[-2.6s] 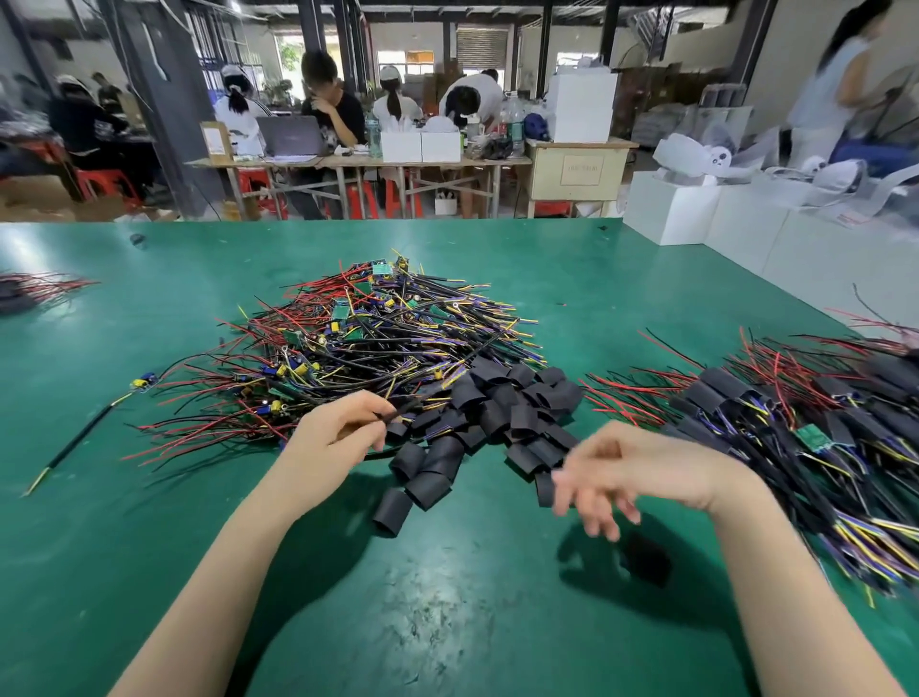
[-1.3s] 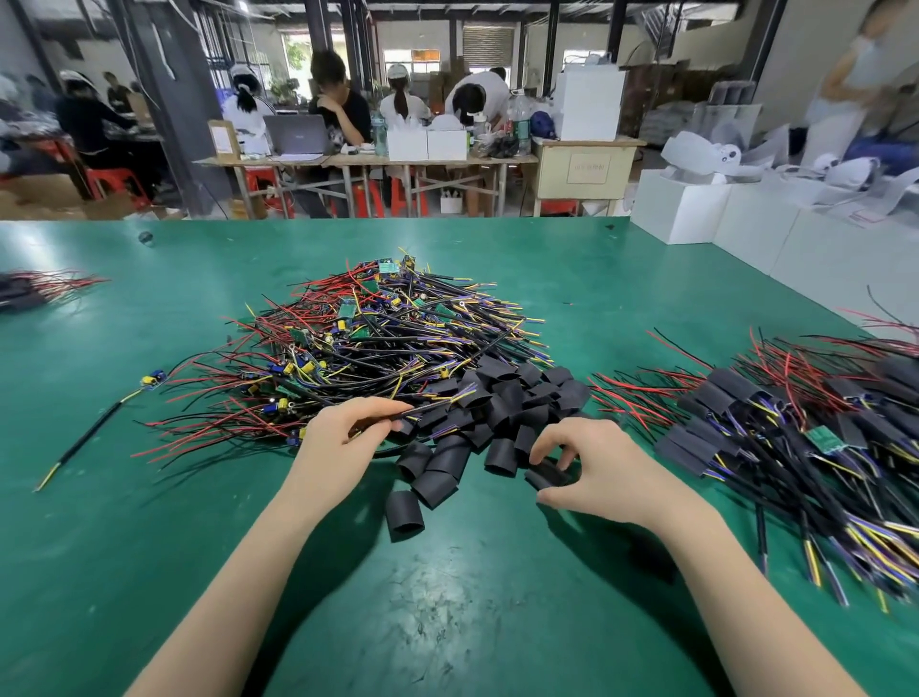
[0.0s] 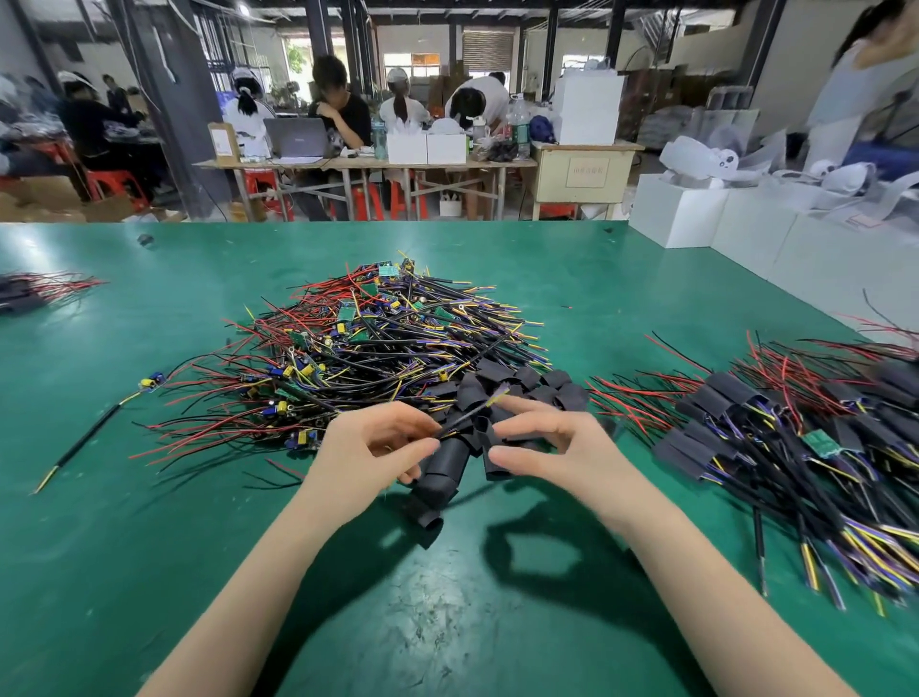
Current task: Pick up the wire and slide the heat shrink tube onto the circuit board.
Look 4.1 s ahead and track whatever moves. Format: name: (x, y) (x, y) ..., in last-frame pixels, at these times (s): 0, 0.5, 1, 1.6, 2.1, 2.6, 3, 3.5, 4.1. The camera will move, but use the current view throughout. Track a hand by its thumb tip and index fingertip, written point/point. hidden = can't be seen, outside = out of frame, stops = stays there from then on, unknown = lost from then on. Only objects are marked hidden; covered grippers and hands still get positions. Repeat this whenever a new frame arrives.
wire harness with small circuit board: (424, 438) (406, 459) (427, 442) (433, 451) (410, 427) (410, 444) (377, 457) (371, 459) (407, 452)
black heat shrink tube: (498, 427) (508, 412) (534, 389) (531, 393) (573, 401) (562, 403) (559, 404) (549, 414) (538, 441)
left hand: (429, 444)/(435, 434) (446, 468)/(459, 453) (428, 444)/(452, 439) (432, 457)/(452, 454) (399, 431)/(414, 436) (409, 443)/(426, 445) (403, 459)/(423, 457) (398, 461)/(416, 455) (417, 450)/(432, 450)
right hand: (492, 461)/(487, 439) (518, 420)/(502, 410) (545, 395)/(529, 392) (541, 400)/(523, 395) (570, 416)/(578, 393) (554, 421)/(561, 391) (555, 423)/(562, 392) (546, 437)/(549, 406) (538, 464)/(536, 436)

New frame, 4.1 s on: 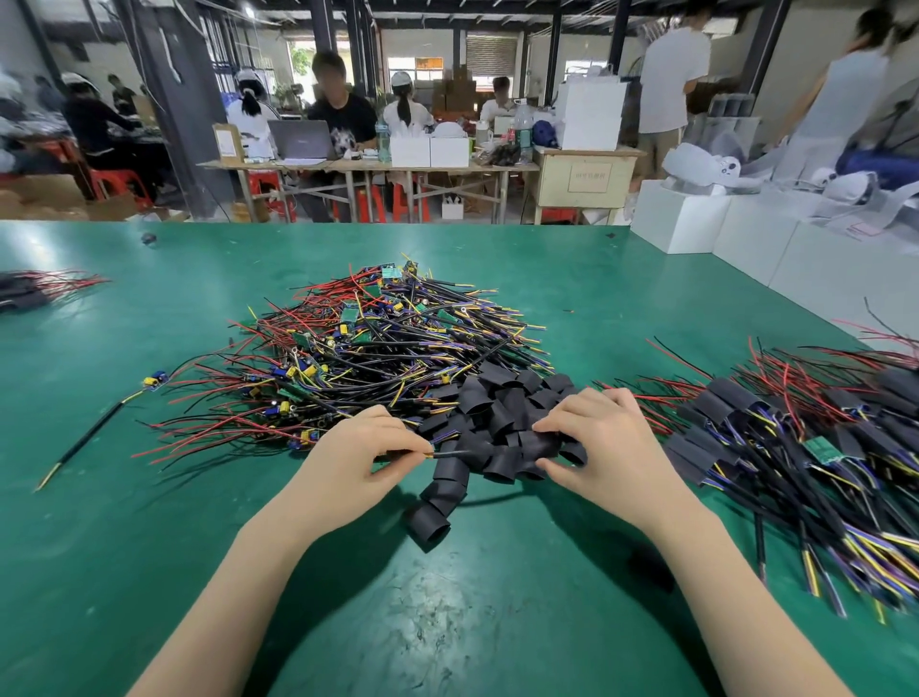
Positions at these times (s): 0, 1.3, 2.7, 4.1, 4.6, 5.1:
wire harness with small circuit board: (409, 454) (456, 464) (461, 466) (470, 460) (484, 484) (606, 375)
black heat shrink tube: (540, 444) (490, 466) (485, 473) (486, 460) (479, 481) (619, 375)
left hand: (419, 452)/(434, 452) (451, 468)/(454, 451) (455, 477)/(464, 456) (457, 471)/(459, 453) (465, 487)/(483, 460) (416, 428)/(428, 400)
right hand: (540, 467)/(538, 439) (484, 489)/(484, 457) (478, 497)/(470, 460) (488, 491)/(497, 478) (472, 495)/(490, 492) (614, 386)/(621, 368)

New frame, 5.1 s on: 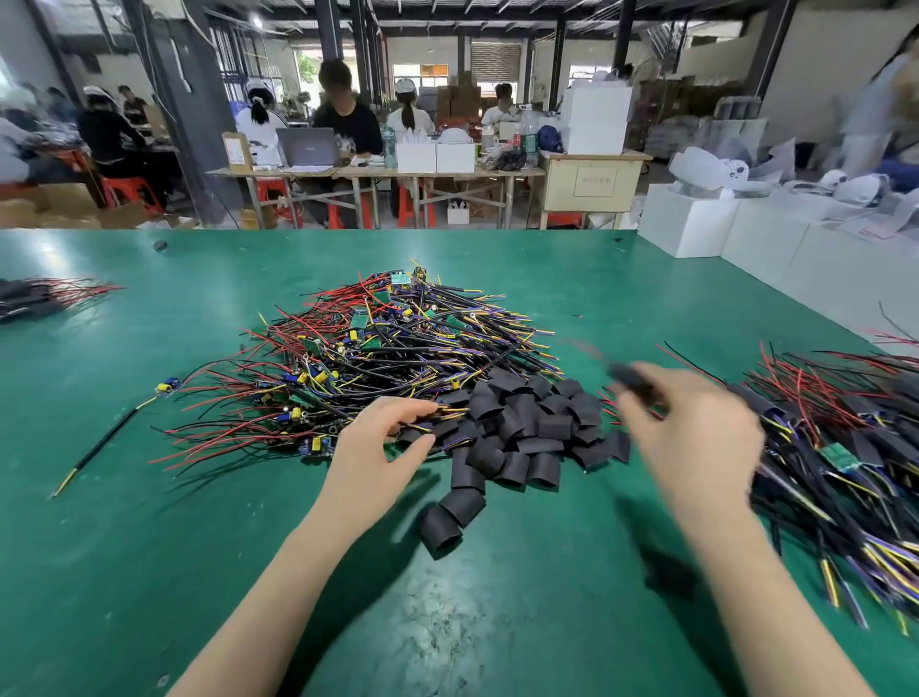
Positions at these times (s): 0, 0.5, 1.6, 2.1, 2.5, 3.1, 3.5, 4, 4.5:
wire harness with small circuit board: (620, 382) (652, 441) (661, 446) stops
black heat shrink tube: (632, 381) hidden (674, 452) stops
wire harness with small circuit board: (314, 447) (314, 447) (334, 516) (319, 475) (357, 417) (402, 458) (415, 478) (466, 474) (463, 458)
black heat shrink tube: hidden hidden (558, 469) (559, 472) (559, 474) (556, 430) (541, 447) (499, 481) (511, 465)
left hand: (427, 434)/(439, 406) (432, 473)/(437, 443) (367, 470)/(386, 459) (347, 498)/(350, 494) (367, 419)/(374, 431) (409, 449)/(414, 486) (421, 469)/(420, 505) (465, 471)/(471, 475) (448, 478)/(459, 457)
right hand: (626, 392)/(633, 374) (672, 411)/(709, 390) (554, 471)/(569, 457) (544, 475)/(572, 475) (550, 485)/(589, 481) (553, 448)/(551, 422) (539, 468)/(537, 438) (497, 508)/(495, 479) (505, 485)/(509, 460)

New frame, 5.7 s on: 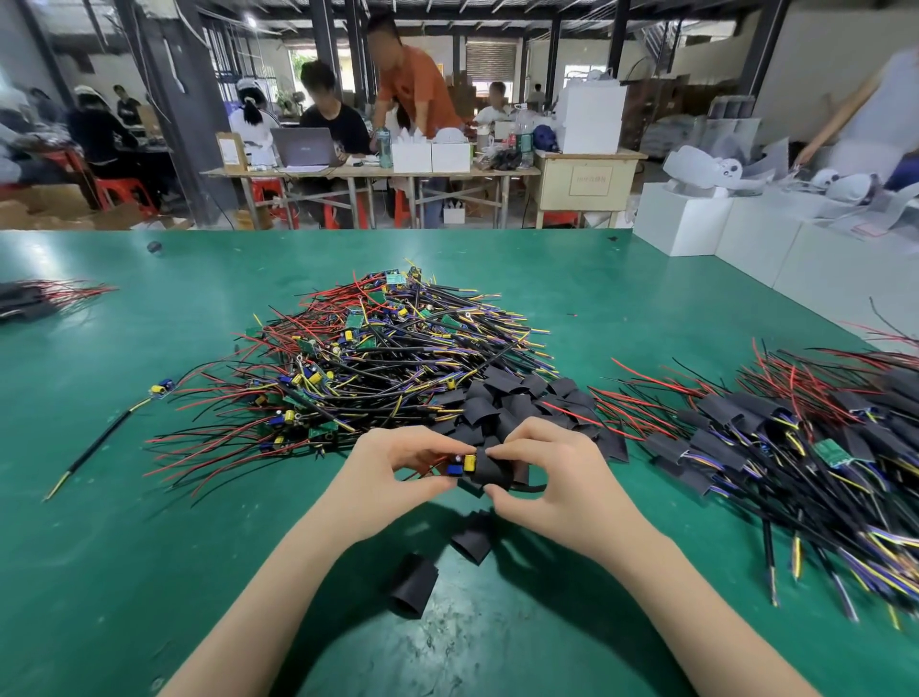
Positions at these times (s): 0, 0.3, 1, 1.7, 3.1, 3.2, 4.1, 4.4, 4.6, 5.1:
wire harness with small circuit board: (462, 464) (464, 470) (464, 465) (468, 465) (459, 448) (460, 448) (467, 457) (471, 459) (471, 453) (482, 457)
black heat shrink tube: (492, 469) (493, 474) (491, 471) (492, 466) (480, 452) (481, 452) (484, 460) (484, 462) (488, 455) (495, 455)
left hand: (450, 480)/(472, 449) (465, 489)/(471, 452) (466, 483)/(466, 460) (457, 472)/(466, 448) (454, 461)/(449, 449) (455, 463)/(450, 451) (458, 467)/(458, 456) (464, 471)/(458, 461) (462, 458)/(460, 448) (475, 460)/(472, 447)
right hand: (488, 491)/(485, 459) (488, 493)/(480, 469) (486, 497)/(478, 461) (491, 490)/(483, 455) (501, 444)/(496, 435) (504, 450)/(499, 436) (484, 481)/(480, 428) (480, 484)/(481, 447) (463, 471)/(481, 420) (470, 469)/(500, 474)

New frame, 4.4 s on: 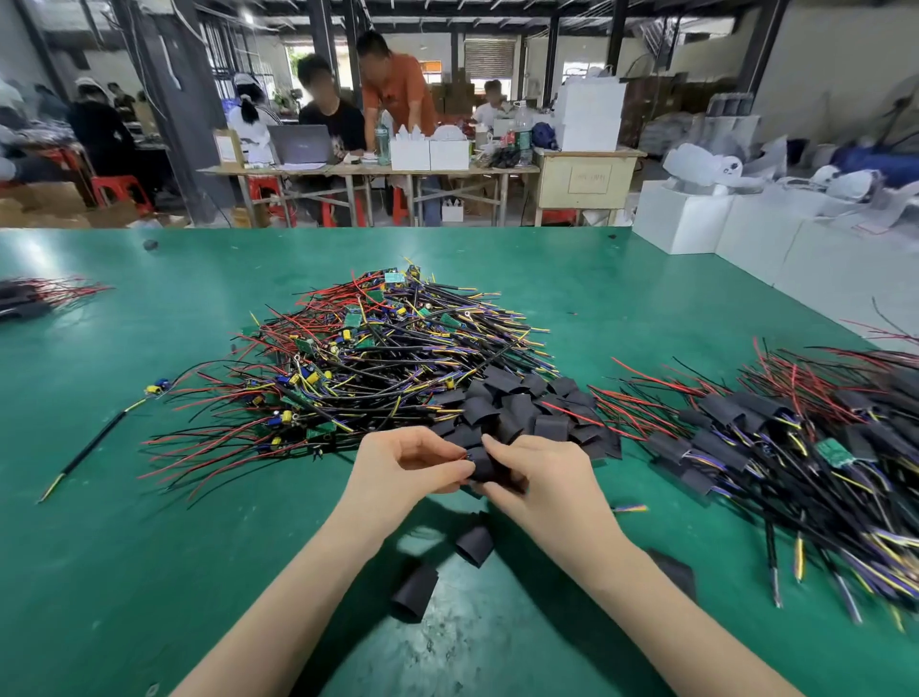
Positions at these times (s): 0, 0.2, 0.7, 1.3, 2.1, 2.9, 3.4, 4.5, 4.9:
wire harness with small circuit board: (471, 460) (471, 454) (482, 457) (478, 475) (481, 444) (485, 455) (482, 453) (724, 398) hidden
black heat shrink tube: (484, 463) (489, 455) (495, 456) (486, 462) (472, 428) (479, 442) (480, 436) (744, 395) (752, 403)
black heat shrink tube: hidden hidden hidden hidden hidden hidden hidden (584, 457) (564, 448)
left hand: (464, 472)/(458, 462) (462, 459)/(460, 448) (475, 461)/(473, 448) (474, 491)/(494, 416) (472, 457)/(470, 416) (481, 472)/(481, 416) (477, 466)/(480, 414) (438, 438)/(450, 409) (362, 439)/(365, 395)
right hand: (481, 485)/(481, 448) (463, 473)/(482, 420) (470, 470)/(501, 475) (490, 485)/(474, 440) (482, 464)/(479, 408) (481, 467)/(486, 427) (488, 457)/(489, 416) (763, 387)/(747, 405) (551, 454)/(541, 431)

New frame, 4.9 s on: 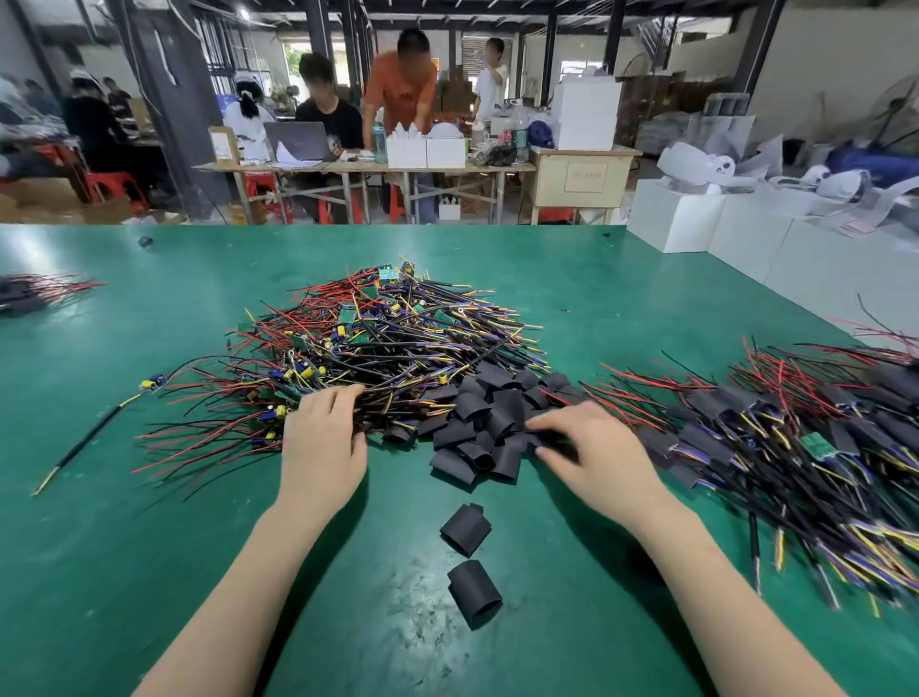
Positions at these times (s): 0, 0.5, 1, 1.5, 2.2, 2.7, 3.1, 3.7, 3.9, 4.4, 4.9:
wire harness with small circuit board: hidden hidden hidden hidden (328, 396) (286, 372) (378, 427) (387, 446) (422, 457) (394, 469) (449, 450)
black heat shrink tube: (553, 441) (553, 453) (557, 452) (537, 434) (536, 432) (534, 434) (523, 422) (519, 429) (500, 436) (499, 446) (487, 445)
left hand: (356, 433)/(359, 389) (310, 437)/(320, 414) (303, 427)/(323, 387) (246, 382)/(247, 345) (316, 417)/(327, 400) (276, 373)/(281, 359) (407, 412)/(421, 401) (426, 429)/(448, 417) (449, 453)/(472, 408) (397, 479)/(394, 459) (437, 441)/(444, 448)
right hand: (541, 447)/(531, 425) (531, 464)/(539, 458) (528, 470)/(544, 460) (539, 454)/(536, 407) (537, 450)/(535, 415) (537, 454)/(533, 419) (531, 443)/(526, 391) (529, 442)/(516, 399) (516, 458)/(498, 418) (516, 465)/(500, 429) (500, 462)/(481, 429)

